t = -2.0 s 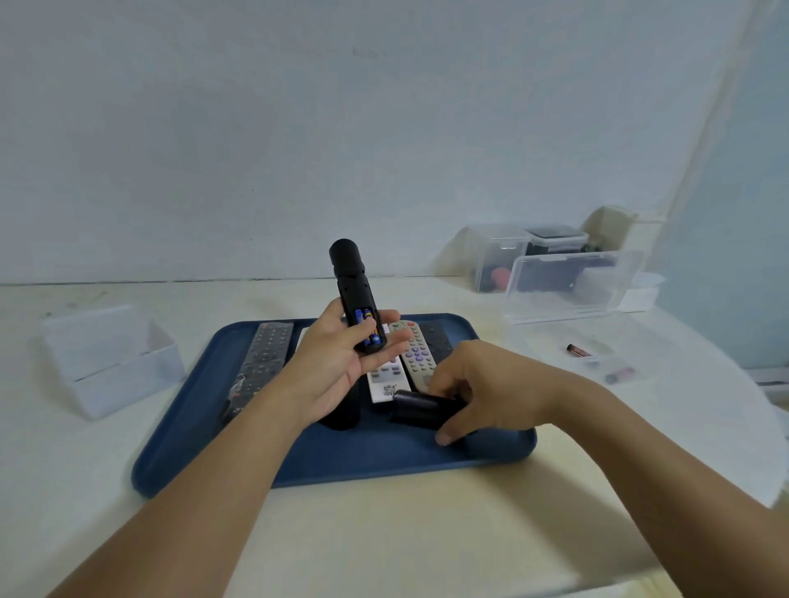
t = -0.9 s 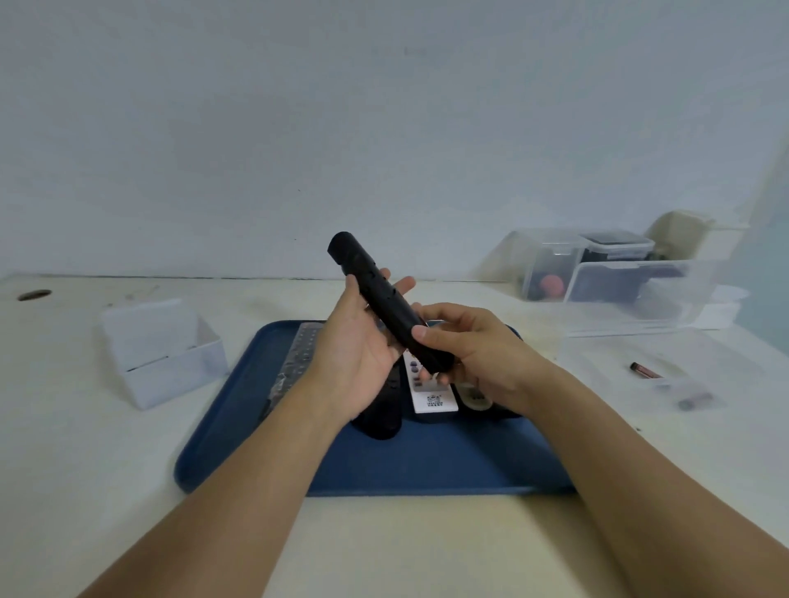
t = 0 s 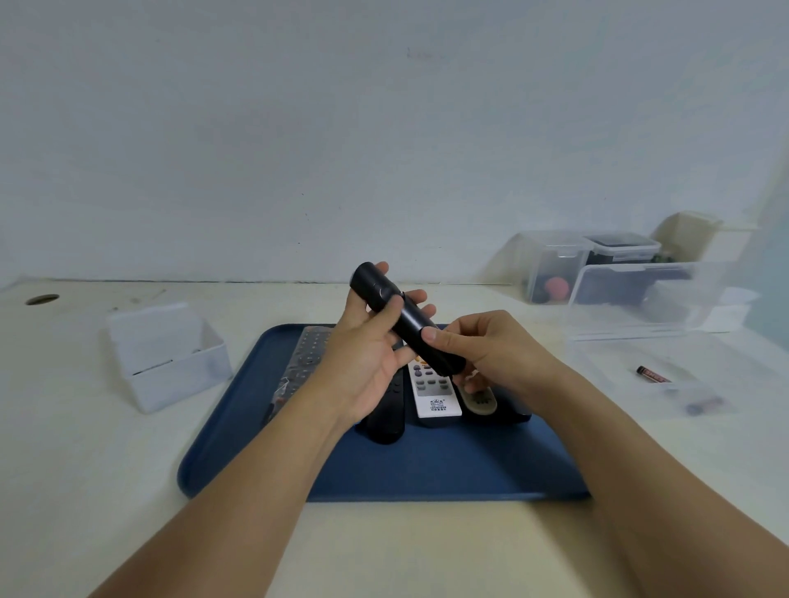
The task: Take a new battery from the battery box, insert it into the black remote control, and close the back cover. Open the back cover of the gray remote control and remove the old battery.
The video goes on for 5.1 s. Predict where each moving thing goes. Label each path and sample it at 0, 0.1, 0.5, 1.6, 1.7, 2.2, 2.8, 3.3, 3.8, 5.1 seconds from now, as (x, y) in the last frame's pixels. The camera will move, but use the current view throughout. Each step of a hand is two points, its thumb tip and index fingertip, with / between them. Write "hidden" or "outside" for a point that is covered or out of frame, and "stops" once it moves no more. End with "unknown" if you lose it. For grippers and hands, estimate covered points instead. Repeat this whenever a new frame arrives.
black rounded remote control: (406, 317) (407, 317) (408, 316) (378, 325) (398, 322) (428, 320) (463, 333) (520, 322) (535, 363) (543, 392)
long black battery cover: (429, 340) (430, 342) (430, 344) (409, 338) (429, 328) (452, 323) (480, 344) hidden hidden hidden
slim dark gray remote control: (512, 408) (512, 408) (512, 408) (512, 408) (512, 408) (512, 408) (512, 408) (512, 408) (512, 408) (455, 359)
left hand: (400, 299)/(398, 268) (409, 310)/(400, 268) (416, 317)/(403, 263) (306, 262)/(339, 260) (336, 271)/(354, 268) (428, 317)/(400, 292) (458, 335)/(432, 307) (483, 360)/(467, 285) (496, 424)/(490, 380) (456, 333)/(476, 345)
right hand: (422, 330)/(438, 356) (421, 330)/(434, 356) (420, 339)/(431, 350) (409, 346)/(412, 353) (421, 319)/(443, 339) (447, 283)/(474, 326) (554, 255)/(503, 333) (494, 323)/(494, 340) (491, 371)/(524, 364) (472, 288)/(468, 297)

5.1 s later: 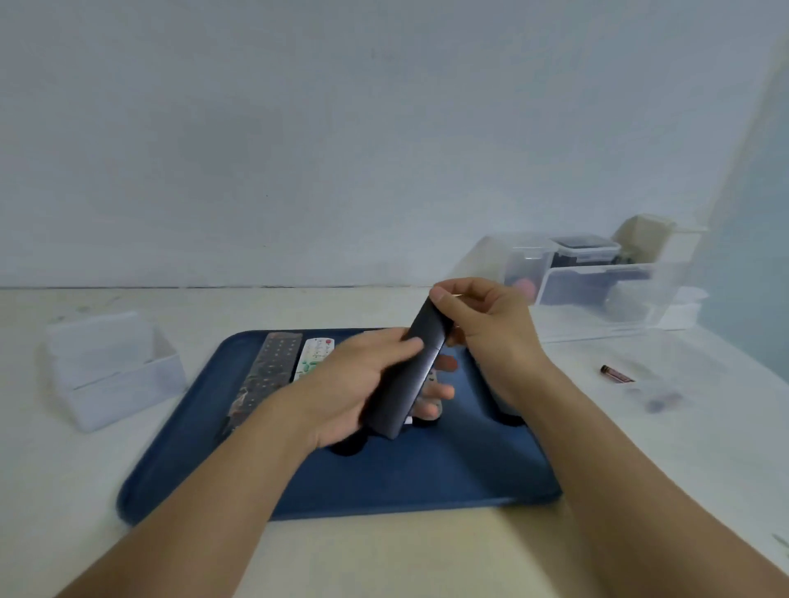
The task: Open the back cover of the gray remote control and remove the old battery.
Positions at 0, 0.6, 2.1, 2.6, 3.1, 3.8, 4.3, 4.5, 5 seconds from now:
slim dark gray remote control: (409, 366) (393, 364) (389, 362) (379, 354) (390, 359) (390, 349) (394, 336) (391, 335) (382, 322)
short dark battery cover: (430, 324) (413, 315) (465, 375) (413, 483) (421, 479) stops
left hand: (420, 337)/(442, 349) (414, 328)/(413, 351) (391, 316)/(415, 357) (384, 312)/(414, 351) (394, 325)/(415, 340) (399, 321)/(420, 342) (408, 330)/(417, 350) (408, 332)/(416, 352) (408, 319)/(417, 339)
right hand: (437, 291)/(433, 300) (427, 303)/(425, 300) (458, 406)/(444, 365) (393, 480)/(444, 442) (430, 311)/(436, 298) (412, 312)/(419, 292) (422, 299)/(419, 295) (422, 301)/(413, 297) (425, 295)/(418, 287)

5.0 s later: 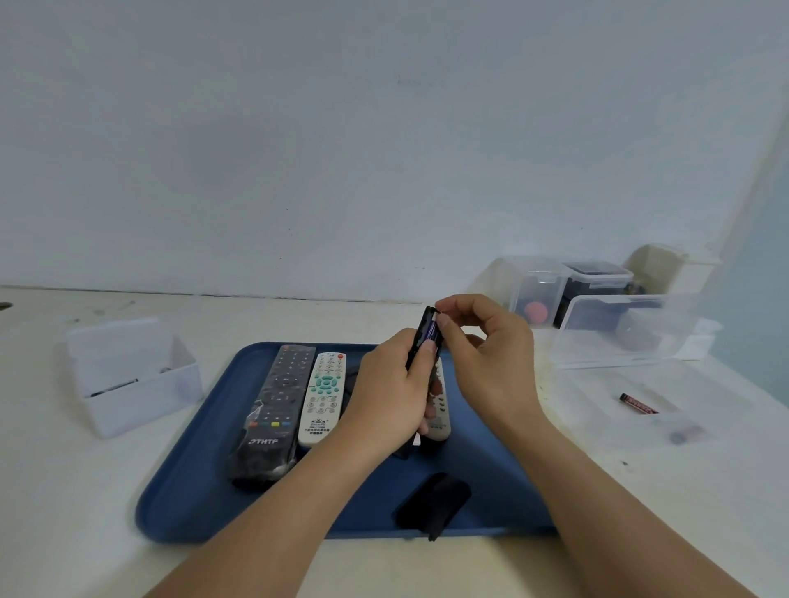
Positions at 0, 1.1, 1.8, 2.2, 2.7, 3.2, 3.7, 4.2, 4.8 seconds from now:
slim dark gray remote control: (420, 346) (419, 355) (413, 373) (399, 342) (391, 316) (402, 325) (398, 328) (386, 318) (402, 324)
purple battery: (429, 327) (435, 335) (496, 325) (483, 331) (462, 339) (452, 347) (443, 348) (451, 348) (477, 335)
purple battery: hidden hidden (440, 325) (449, 336) (391, 355) hidden hidden hidden (442, 358)
left hand: (429, 340)/(437, 359) (429, 345)/(436, 368) (417, 332)/(449, 359) (368, 283)/(417, 328) (381, 310)/(410, 316) (413, 359)/(427, 319) (413, 396)/(434, 329) (412, 386)/(407, 304) (439, 381)/(424, 308)
right hand: (446, 316)/(439, 308) (452, 318)/(440, 310) (487, 304)/(483, 300) (445, 321)/(472, 348) (403, 343)/(438, 348) (405, 340)/(421, 347) (407, 342)/(413, 347) (403, 342)/(404, 330) (440, 329)/(431, 326)

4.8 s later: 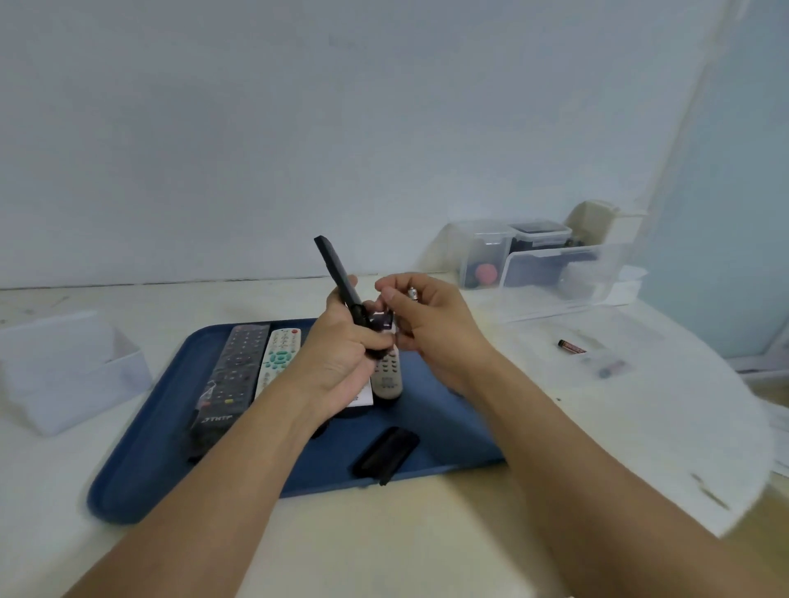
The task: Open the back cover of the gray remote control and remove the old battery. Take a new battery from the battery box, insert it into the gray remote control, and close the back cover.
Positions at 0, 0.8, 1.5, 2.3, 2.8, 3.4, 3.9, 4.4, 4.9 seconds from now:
slim dark gray remote control: (349, 293) (292, 288) outside outside outside outside outside outside outside
purple battery: (413, 295) (564, 344) stops
purple battery: (381, 319) (570, 343) stops
black and gold battery: hidden hidden hidden hidden hidden hidden hidden (36, 376) (123, 327)
black and gold battery: hidden hidden hidden hidden hidden hidden hidden (64, 374) (157, 329)
left hand: (387, 344)/(370, 275) (315, 319)/(325, 282) (24, 377)/(5, 358) (31, 421)/(17, 326) (23, 426)/(9, 327) (9, 422)/(6, 325) (11, 421)/(3, 328) (20, 414)/(2, 328) (23, 388)/outside
right hand: (384, 294)/(375, 292) (402, 309)/(380, 321) (99, 365)/(87, 373) (117, 378)/(94, 359) (69, 392)/(52, 378) (30, 399)/(40, 389) (40, 399)/(50, 391) (36, 358)/(40, 357) (143, 314)/(138, 316)

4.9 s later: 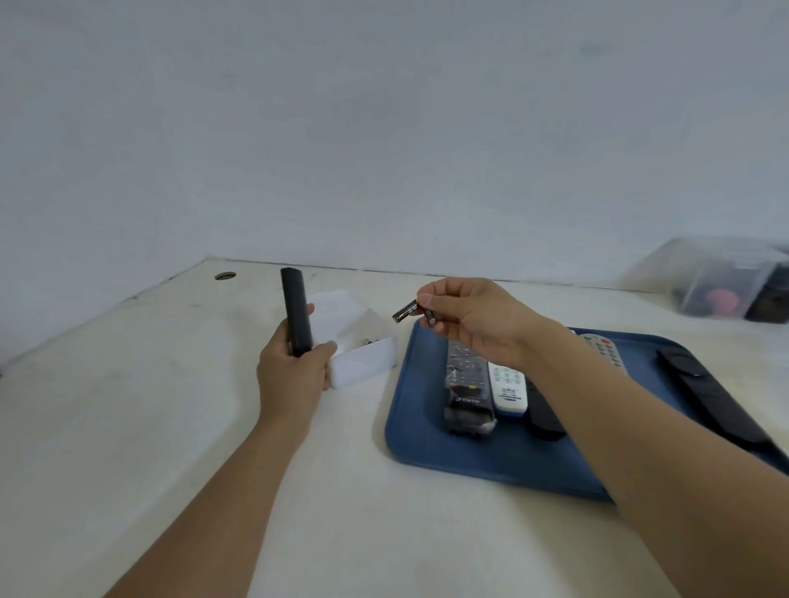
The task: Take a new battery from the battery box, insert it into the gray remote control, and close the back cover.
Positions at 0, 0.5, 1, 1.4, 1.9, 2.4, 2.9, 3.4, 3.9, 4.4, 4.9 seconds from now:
slim dark gray remote control: (297, 317) (525, 303) (591, 310) (608, 305) (592, 306) (585, 301) (553, 293) (562, 290) (592, 300) (598, 301) (563, 291)
black and gold battery: (406, 311) (587, 298) (620, 330) (612, 348) (596, 356) (579, 332) (560, 327) (575, 328) (591, 328) (590, 322) (560, 313)
black and gold battery: (429, 316) (612, 307) (640, 342) (638, 337) (635, 331) (632, 325) (591, 329) (589, 321) (612, 334) (604, 325) (574, 329)
left hand: (327, 343)/(313, 309) (523, 291)/(553, 287) (589, 301)/(613, 314) (592, 316)/(623, 321) (594, 314)/(619, 321) (582, 306)/(607, 307) (554, 300)/(568, 294) (580, 311)/(589, 296) (605, 318)/(622, 300) (630, 338)/(622, 310) (590, 318)/(582, 298)
right hand: (420, 302)/(418, 303) (602, 286)/(603, 283) (633, 313)/(636, 314) (613, 326)/(619, 332) (603, 334)/(586, 331) (640, 302)/(650, 286) (605, 337)/(605, 329) (595, 340)/(592, 322) (606, 350)/(622, 336) (630, 323)/(639, 332) (674, 503)/(626, 465)

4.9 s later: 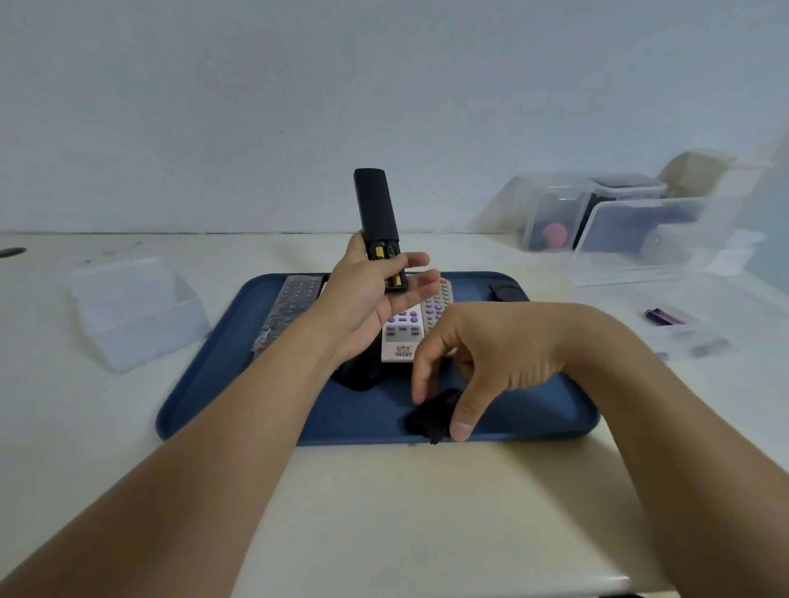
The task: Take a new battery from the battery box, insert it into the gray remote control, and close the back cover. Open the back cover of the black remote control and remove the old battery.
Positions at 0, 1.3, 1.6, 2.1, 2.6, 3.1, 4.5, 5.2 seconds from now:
slim dark gray remote control: (380, 229) (394, 233) (393, 239) (455, 260) (432, 245) (503, 292) (497, 329) (497, 329)
short dark battery cover: (438, 414) (428, 271) (425, 273) (442, 309) (430, 292) hidden hidden hidden
gray-faced remote with black back: (438, 306) (438, 306) (438, 306) (438, 306) (438, 306) (438, 306) (418, 194) (445, 242)
left hand: (407, 255)/(403, 235) (405, 240)/(415, 222) (412, 258)/(418, 237) (450, 279)/(473, 267) (442, 255)/(458, 248) (456, 295)/(443, 266) (366, 197)/(435, 246) (447, 282)/(455, 226)
right hand: (461, 432)/(427, 402) (411, 282)/(418, 264) (410, 299)/(416, 253) (437, 353)/(443, 187) (431, 275)/(449, 188) (479, 283)/(500, 271) (448, 258)/(441, 234) (439, 255)/(460, 190)

